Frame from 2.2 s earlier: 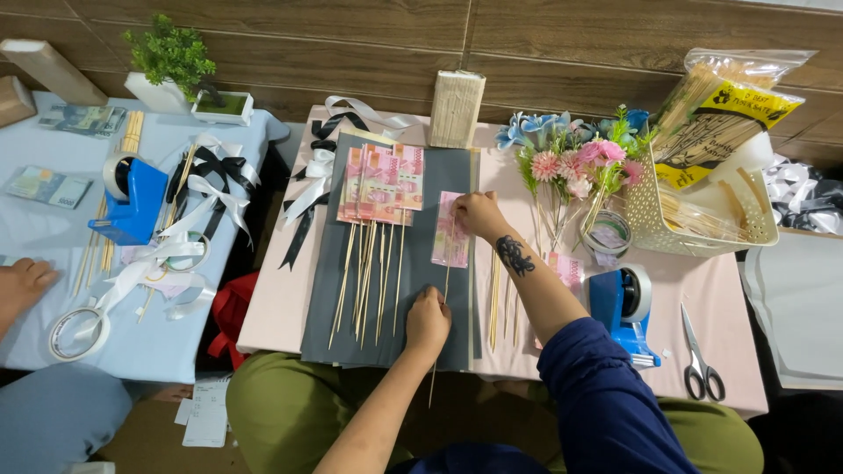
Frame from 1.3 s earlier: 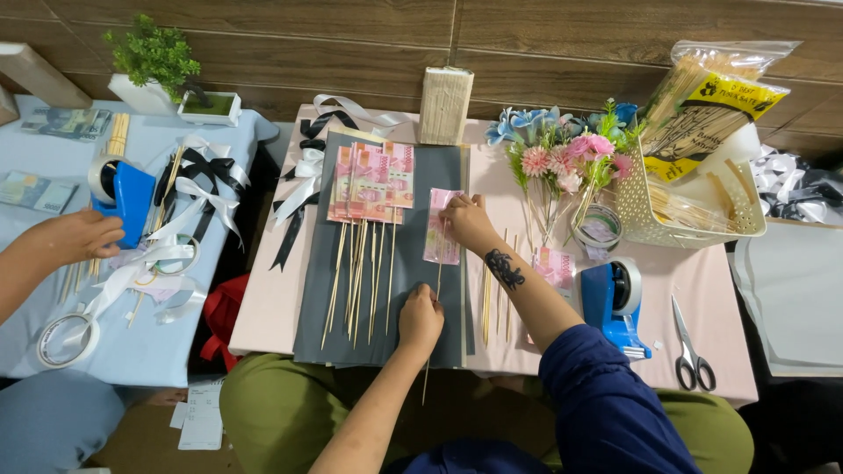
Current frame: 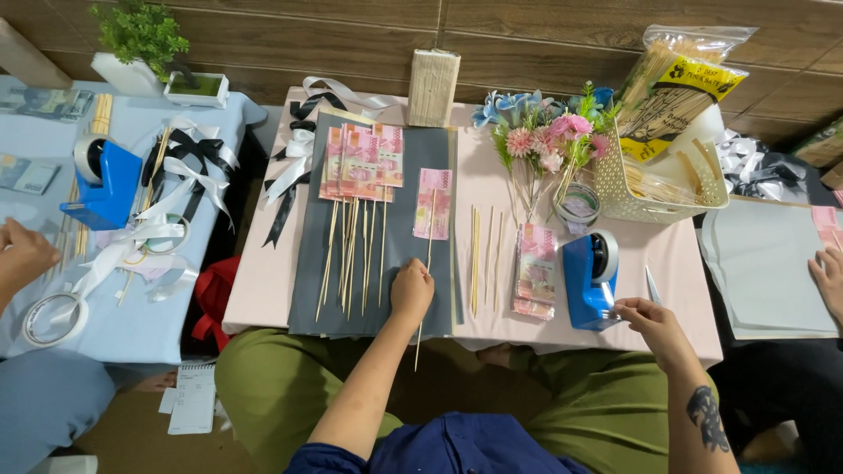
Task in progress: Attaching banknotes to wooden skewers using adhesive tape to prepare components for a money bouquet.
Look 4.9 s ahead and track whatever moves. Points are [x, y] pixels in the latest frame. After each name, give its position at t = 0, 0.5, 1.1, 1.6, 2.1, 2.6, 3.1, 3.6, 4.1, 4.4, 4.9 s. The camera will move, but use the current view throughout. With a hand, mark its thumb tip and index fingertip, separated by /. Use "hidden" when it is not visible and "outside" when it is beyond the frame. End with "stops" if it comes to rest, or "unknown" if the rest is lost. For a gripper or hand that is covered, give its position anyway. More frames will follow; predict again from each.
piece of clear tape: hidden hidden [621, 323] [620, 325] [619, 324] [612, 325] [589, 328] [499, 239] [430, 226] stops
right hand: [620, 308]/[614, 308] [635, 308]/[622, 311] [633, 323]/[620, 328] [630, 326]/[618, 325] [624, 327]/[623, 326] [614, 323]/[622, 338] [588, 331]/[591, 326] [498, 245]/[496, 242] [431, 231]/[429, 232] stops

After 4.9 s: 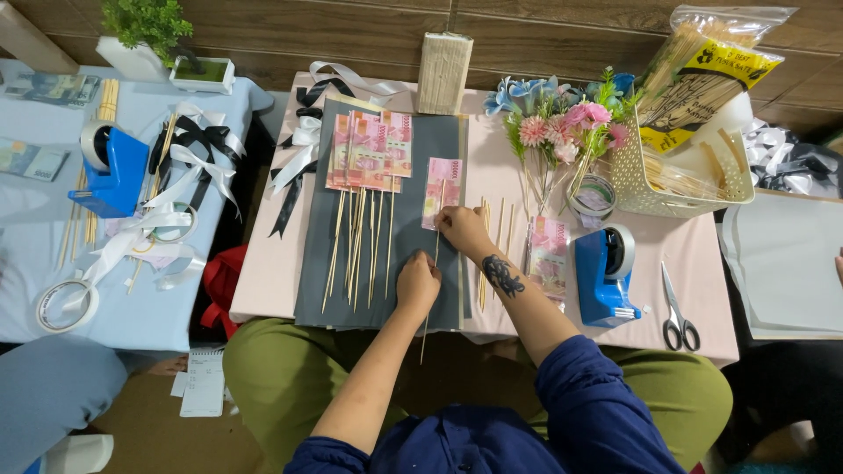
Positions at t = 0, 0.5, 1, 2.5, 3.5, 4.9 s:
pink banknote: [443, 195] [443, 195] [440, 195] [361, 151] stops
wooden skewer: [433, 271] [434, 270] [432, 272] [359, 222] hidden hidden
pink banknote: [549, 255] [549, 255] [549, 255] [562, 256] [567, 252] [458, 216]
wooden skewer: [510, 230] [510, 230] [510, 230] [510, 230] [510, 230] [542, 256]
left hand: [433, 272]/[431, 269] [433, 271]/[430, 268] [434, 274]/[425, 270] [373, 230]/[364, 221] [412, 250]/[407, 244] [445, 220]/[440, 215]
right hand: [440, 226]/[439, 228] [450, 225]/[440, 224] [450, 233]/[434, 229] [553, 286]/[554, 284] [530, 283]/[539, 273] [513, 257]/[517, 263]

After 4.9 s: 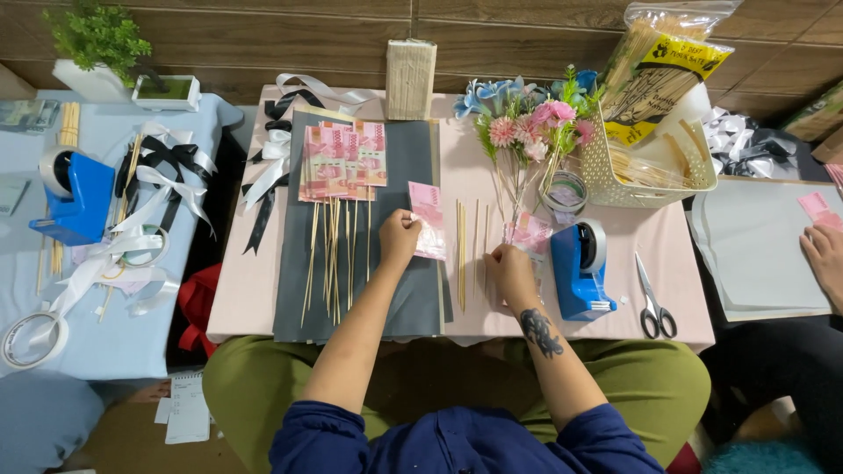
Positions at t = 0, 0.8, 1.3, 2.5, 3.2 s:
wooden skewer: [495, 253] [425, 261] stops
left hand: [419, 225]/[415, 220] [423, 254]/[423, 256] [415, 247]/[415, 249] stops
right hand: [487, 258]/[491, 263] [428, 266]/[429, 271] [586, 280]/[589, 278] [617, 291]/[608, 298] [618, 309]/[612, 313]

